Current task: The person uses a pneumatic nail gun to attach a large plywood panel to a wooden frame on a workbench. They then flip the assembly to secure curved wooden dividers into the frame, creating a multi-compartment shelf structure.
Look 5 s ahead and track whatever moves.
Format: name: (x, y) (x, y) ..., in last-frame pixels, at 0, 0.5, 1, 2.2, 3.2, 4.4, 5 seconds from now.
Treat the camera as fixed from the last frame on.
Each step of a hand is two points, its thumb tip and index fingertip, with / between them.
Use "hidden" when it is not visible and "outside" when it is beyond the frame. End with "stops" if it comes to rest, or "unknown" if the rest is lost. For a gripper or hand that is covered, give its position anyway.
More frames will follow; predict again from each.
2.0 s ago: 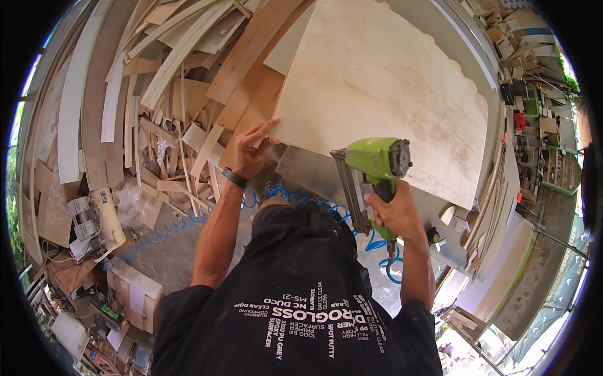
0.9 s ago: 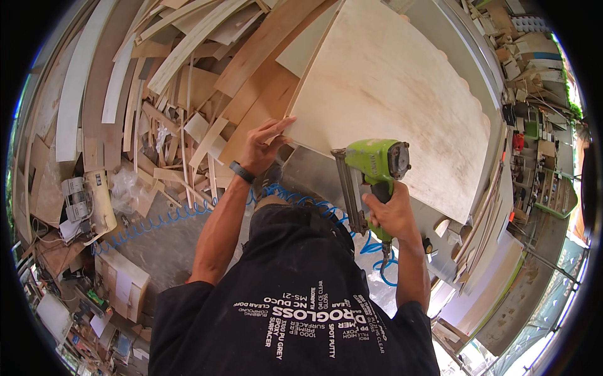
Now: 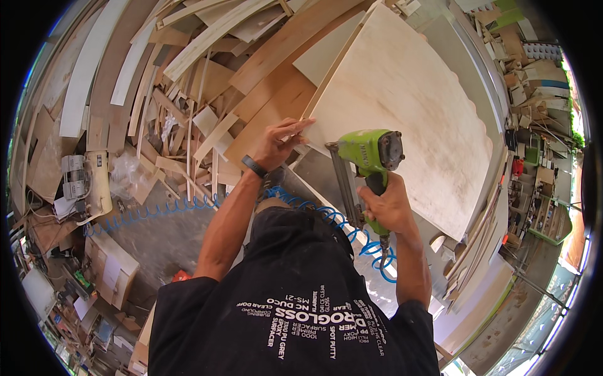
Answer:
green pneumatic nail gun: (367, 167) (364, 166) (362, 162) (358, 159) (413, 253) (429, 223) (412, 250)
plywood shelf assembly with curved dividers: (403, 120) (403, 121) (402, 121) (403, 123) (415, 132) (380, 110) (393, 107)
left hand: (303, 139)/(314, 120) (301, 140)/(313, 120) (287, 153)/(315, 122) (278, 143)/(312, 121) (342, 63)/(341, 72) (240, 82)/(245, 91) (296, 8)/(303, 13)
right hand: (360, 187)/(359, 182) (359, 186)/(358, 181) (357, 183)/(355, 176) (351, 178)/(349, 168) (399, 245)/(397, 249) (415, 216)/(412, 220) (405, 243)/(402, 243)

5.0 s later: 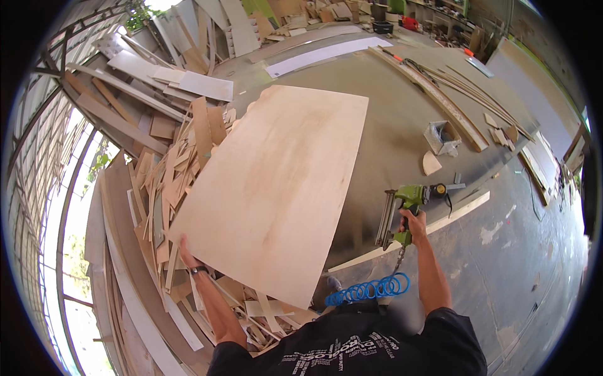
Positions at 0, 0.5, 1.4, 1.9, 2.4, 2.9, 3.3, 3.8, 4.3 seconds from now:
plywood shelf assembly with curved dividers: (276, 188) (248, 170) (288, 191) (239, 225) (203, 224) (182, 233) (187, 226) (201, 231) (199, 257)
left hand: (183, 234)/(191, 228) (170, 238)/(141, 223) (244, 290)/(192, 264) (255, 294)/(184, 265) (211, 309)/(149, 273) (206, 327)/(158, 295) (205, 304)/(156, 291) (216, 289)/(170, 295) (214, 291)/(167, 295)
right hand: (402, 210)/(402, 213) (404, 194)/(406, 201) (428, 135)/(409, 104) (164, 110)/(203, 100) (169, 94)/(190, 87) (160, 110)/(184, 103) (181, 107)/(189, 96) (178, 136)/(190, 117) (155, 210)/(166, 152)

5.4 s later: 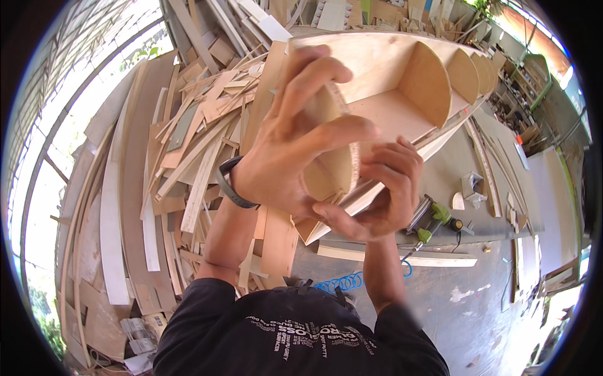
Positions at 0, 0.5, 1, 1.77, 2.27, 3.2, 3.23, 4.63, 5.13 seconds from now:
plywood shelf assembly with curved dividers: (396, 136) (398, 128) (400, 129) (434, 132) (418, 110) (398, 105) (393, 105) (484, 129) (487, 120)
left hand: (355, 215)/(369, 129) (356, 205)/(360, 136) (340, 187)/(357, 139) (356, 183)/(348, 131) (323, 163)/(242, 101) (128, 99)/(126, 105) (126, 97)/(125, 103) (501, 82)/(481, 59) (498, 79)/(482, 62)
right hand: (316, 196)/(361, 166) (322, 188)/(353, 171) (324, 189)/(352, 170) (485, 153)/(476, 144) (491, 99)/(482, 96) (492, 114)/(488, 111) (492, 116)/(487, 113) (485, 124)/(493, 127) (482, 127)/(493, 129)

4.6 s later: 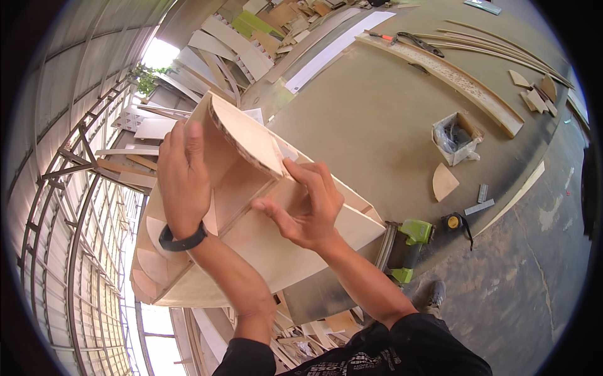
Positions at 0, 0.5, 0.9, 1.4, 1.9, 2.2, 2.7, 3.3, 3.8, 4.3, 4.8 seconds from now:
plywood shelf assembly with curved dividers: (254, 216) (250, 195) (247, 198) (258, 188) (261, 194) (263, 197) (261, 202) (263, 203) (261, 208) (261, 202) (269, 208)
left hand: (196, 125)/(184, 122) (192, 129)/(184, 128) (231, 69)/(207, 82) (221, 114)/(217, 90) (227, 116)/(219, 93) (225, 114)/(216, 91) (227, 116)/(217, 93) (228, 123)/(221, 95) (228, 132)/(215, 98) (227, 126)/(216, 97) (219, 129)/(214, 106)
right hand: (255, 202)/(288, 163) (260, 207)/(287, 168) (262, 203)/(286, 164) (260, 199)/(292, 164) (266, 198)/(290, 166) (268, 185)/(291, 163) (268, 187)/(287, 172) (272, 188)/(293, 181) (287, 202)/(290, 182) (292, 201)/(290, 180) (417, 254)/(430, 248)

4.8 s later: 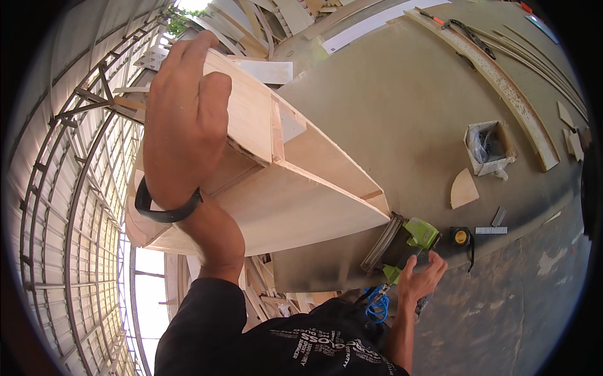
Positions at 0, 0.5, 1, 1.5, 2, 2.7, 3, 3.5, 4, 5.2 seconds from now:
green pneumatic nail gun: (405, 247) (408, 248) (422, 280) (319, 275) (317, 276) (307, 276) (304, 274) (295, 263) (313, 264) (259, 287)
plywood shelf assembly with curved dividers: (259, 179) (264, 177) (254, 181) (252, 176) (254, 174) (249, 178) (247, 178) (250, 180) (195, 216) (222, 210)
left hand: (211, 72)/(213, 44) (220, 67)/(215, 57) (219, 67)/(212, 34) (218, 64)/(219, 31) (218, 63)/(220, 30) (216, 64)/(219, 33) (216, 65)/(217, 32) (222, 57)/(219, 28) (203, 69)/(201, 20) (174, 103)/(181, 90)
right hand: (416, 257)/(431, 256) (403, 259)/(415, 255) (375, 285)/(389, 261) (319, 282)/(328, 233) (318, 281)/(329, 234) (317, 281)/(325, 233) (315, 280)/(322, 233) (298, 281)/(314, 235) (313, 265)/(316, 258) (287, 271)/(290, 278)

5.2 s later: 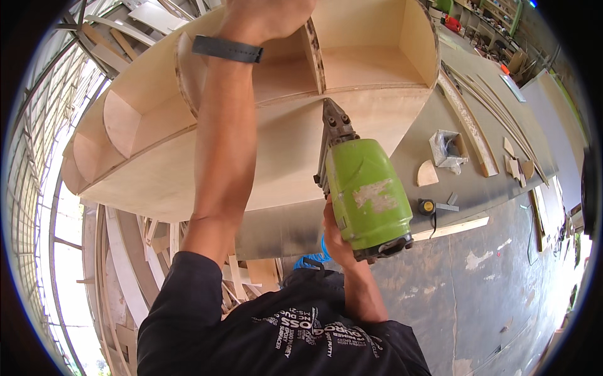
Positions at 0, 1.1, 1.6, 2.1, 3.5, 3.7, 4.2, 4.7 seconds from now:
green pneumatic nail gun: (363, 193) (345, 174) (352, 173) (362, 173) (404, 164) (403, 164) (374, 205) (333, 211)
plywood shelf assembly with curved dividers: (264, 127) (271, 113) (268, 110) (266, 111) (264, 109) (268, 108) (268, 110) (209, 126)
left hand: outside outside outside/(275, 6) outside/(281, 5) outside/(281, 0) outside/(284, 1) outside (154, 12)/(165, 16)
right hand: (327, 204)/(323, 216) (319, 198)/(319, 192) (327, 196)/(329, 188) (340, 192)/(342, 188) (377, 178)/(375, 185) (377, 179)/(374, 188) (349, 228)/(350, 222) (306, 234)/(310, 244)

